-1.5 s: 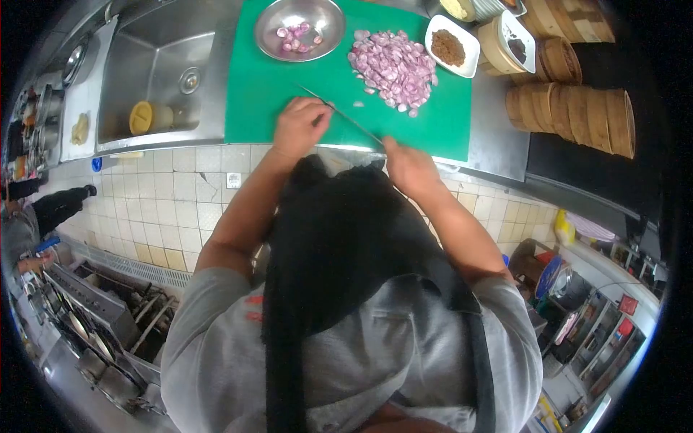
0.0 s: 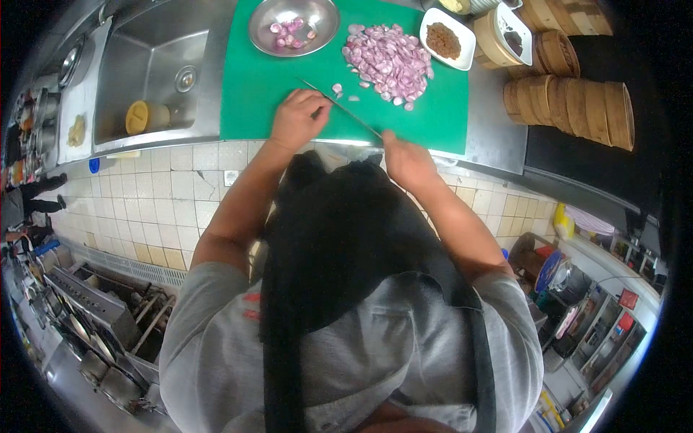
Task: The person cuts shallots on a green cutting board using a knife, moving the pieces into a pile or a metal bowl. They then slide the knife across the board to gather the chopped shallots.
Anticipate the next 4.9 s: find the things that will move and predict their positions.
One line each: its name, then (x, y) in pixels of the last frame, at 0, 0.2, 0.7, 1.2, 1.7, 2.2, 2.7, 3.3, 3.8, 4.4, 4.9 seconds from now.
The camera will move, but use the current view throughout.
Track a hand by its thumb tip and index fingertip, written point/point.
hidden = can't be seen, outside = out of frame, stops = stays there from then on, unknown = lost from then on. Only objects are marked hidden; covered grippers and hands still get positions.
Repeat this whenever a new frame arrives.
kitchen knife: (351, 115) (351, 115) (348, 114) (347, 114) (347, 113) (346, 112) (350, 111) (376, 100) stops
peeled shallot: hidden hidden hidden hidden hidden hidden hidden hidden (304, 34) (313, 94) (255, 90)
right hand: (394, 148)/(389, 139) (393, 147)/(387, 140) (390, 150)/(388, 143) (388, 149)/(385, 143) (389, 147)/(384, 140) (388, 149)/(384, 142) (382, 144)/(385, 140) (404, 138)/(406, 130) stops

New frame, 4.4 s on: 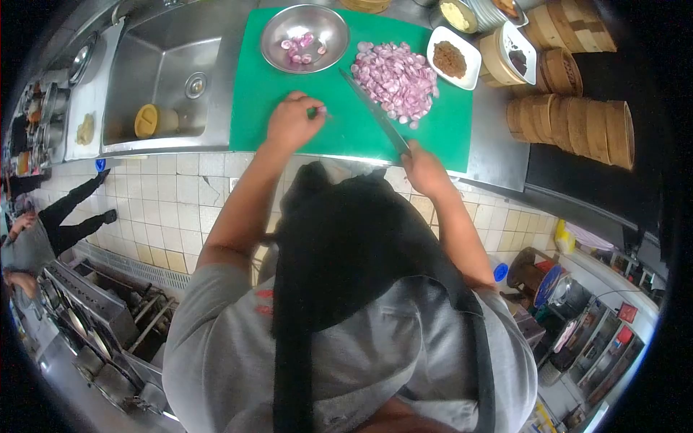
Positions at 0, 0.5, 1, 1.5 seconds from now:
peeled shallot: (322, 110) (265, 104) (217, 101) hidden
left hand: (321, 113)/(319, 107) (302, 101)/(304, 93) (225, 94)/(220, 86) (324, 118)/(326, 110)

